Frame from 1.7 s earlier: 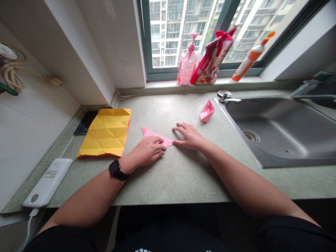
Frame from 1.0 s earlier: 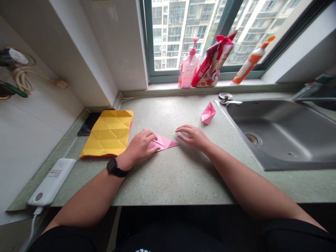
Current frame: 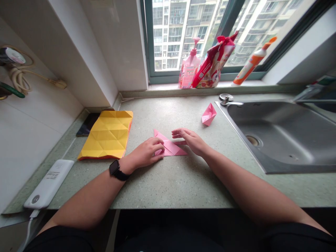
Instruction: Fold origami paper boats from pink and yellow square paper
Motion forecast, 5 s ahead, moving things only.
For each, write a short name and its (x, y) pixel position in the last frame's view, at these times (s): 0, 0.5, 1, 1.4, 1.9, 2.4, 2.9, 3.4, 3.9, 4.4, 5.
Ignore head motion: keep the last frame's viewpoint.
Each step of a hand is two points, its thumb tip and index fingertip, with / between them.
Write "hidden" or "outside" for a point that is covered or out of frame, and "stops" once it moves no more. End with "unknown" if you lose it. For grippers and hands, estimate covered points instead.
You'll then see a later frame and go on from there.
pink origami paper sheet: (169, 146) (168, 147) (167, 142) (167, 138) (169, 133) (167, 138) (168, 140) (166, 142) (165, 142) (162, 146) (165, 143)
left hand: (163, 156)/(164, 155) (163, 155)/(167, 153) (163, 151)/(162, 140) (162, 147)/(161, 130) (162, 145)/(164, 134) (164, 141)/(166, 134) (162, 141)/(165, 134) (158, 139)/(163, 137) (159, 136)/(155, 128) (156, 135)/(153, 138) (160, 142)/(161, 135)
right hand: (177, 129)/(171, 135) (171, 141)/(168, 136) (173, 142)/(170, 130) (173, 139)/(172, 122) (169, 149)/(161, 134) (174, 148)/(166, 140) (176, 135)/(174, 135) (176, 139)/(170, 136) (174, 140)/(171, 141) (173, 146)/(170, 146) (172, 143)/(171, 131)

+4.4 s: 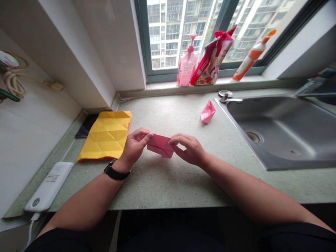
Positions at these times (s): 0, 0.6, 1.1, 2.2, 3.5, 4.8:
pink origami paper sheet: (161, 146) (164, 143) (167, 139) (165, 142) stops
left hand: (154, 135)/(152, 138) (158, 142)/(159, 135) (162, 150)/(167, 145) (167, 151)/(167, 143) (166, 155)/(171, 148) (164, 146)/(164, 132)
right hand: (172, 145)/(168, 145) (172, 142)/(170, 130) (171, 138)/(170, 131) (169, 142)/(167, 143) (169, 146)/(163, 143) (165, 145)/(161, 133)

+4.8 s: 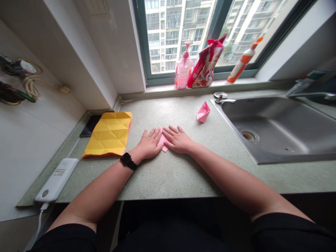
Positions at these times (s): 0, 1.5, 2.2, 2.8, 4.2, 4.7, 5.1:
pink origami paper sheet: (163, 141) (164, 140) (164, 142) (164, 142) (165, 149) stops
left hand: (163, 144)/(163, 131) (162, 150)/(165, 149) (160, 146)/(161, 147) (158, 146)/(161, 146) (159, 143)/(160, 136) (161, 147)/(168, 145) (162, 147)/(168, 147)
right hand: (164, 143)/(160, 132) (170, 144)/(164, 134) (170, 146)/(164, 144) (172, 144)/(164, 143) (169, 141)/(167, 139) (170, 140)/(169, 142) (171, 141)/(169, 141)

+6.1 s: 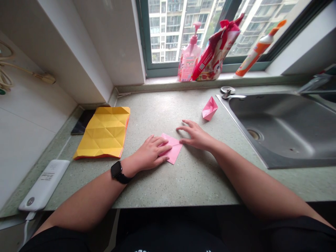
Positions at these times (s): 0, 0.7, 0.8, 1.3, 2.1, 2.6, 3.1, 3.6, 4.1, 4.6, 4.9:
left hand: (168, 158)/(172, 150) (170, 156)/(173, 149) (169, 154)/(171, 151) (159, 153)/(164, 154) (154, 149)/(159, 153) (163, 155)/(170, 150) (164, 157)/(169, 151) (163, 155)/(167, 152) (154, 153)/(153, 158) (157, 147)/(158, 146) (160, 151)/(160, 150)

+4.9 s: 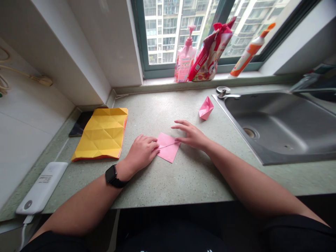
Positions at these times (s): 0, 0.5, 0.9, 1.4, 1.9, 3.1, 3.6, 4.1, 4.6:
pink origami paper sheet: (167, 147) (169, 147) (167, 149) (166, 148) (165, 137) (166, 137) (164, 140) (164, 143) (164, 143)
left hand: (159, 150)/(159, 150) (158, 148)/(159, 149) (158, 148)/(159, 149) (158, 144)/(159, 129) (152, 140)/(152, 141) (162, 148)/(164, 142) (160, 148)/(162, 150) (160, 148)/(162, 151) (159, 144)/(157, 149)
right hand: (175, 139)/(170, 130) (175, 134)/(171, 130) (173, 140)/(169, 132) (171, 144)/(167, 127) (172, 140)/(172, 117) (173, 137)/(166, 136) (168, 149)/(161, 145) (169, 148)/(167, 151) (168, 142)/(172, 147)

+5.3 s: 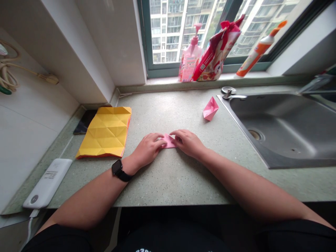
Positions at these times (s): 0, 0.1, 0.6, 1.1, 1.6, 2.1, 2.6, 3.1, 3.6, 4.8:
left hand: (162, 146)/(167, 145) (163, 148)/(170, 148) (162, 149)/(172, 149) (167, 155)/(174, 150) (175, 160)/(178, 148) (173, 157)/(172, 152) (163, 151)/(163, 153) (152, 152)/(151, 155) (164, 155)/(170, 149) (159, 154)/(163, 153)
right hand: (173, 140)/(169, 138) (173, 140)/(169, 138) (172, 143)/(170, 135) (177, 145)/(175, 132) (179, 144)/(177, 132) (175, 145)/(174, 133) (175, 146)/(172, 134) (174, 146)/(173, 134) (175, 145)/(173, 134) (178, 146)/(178, 125)

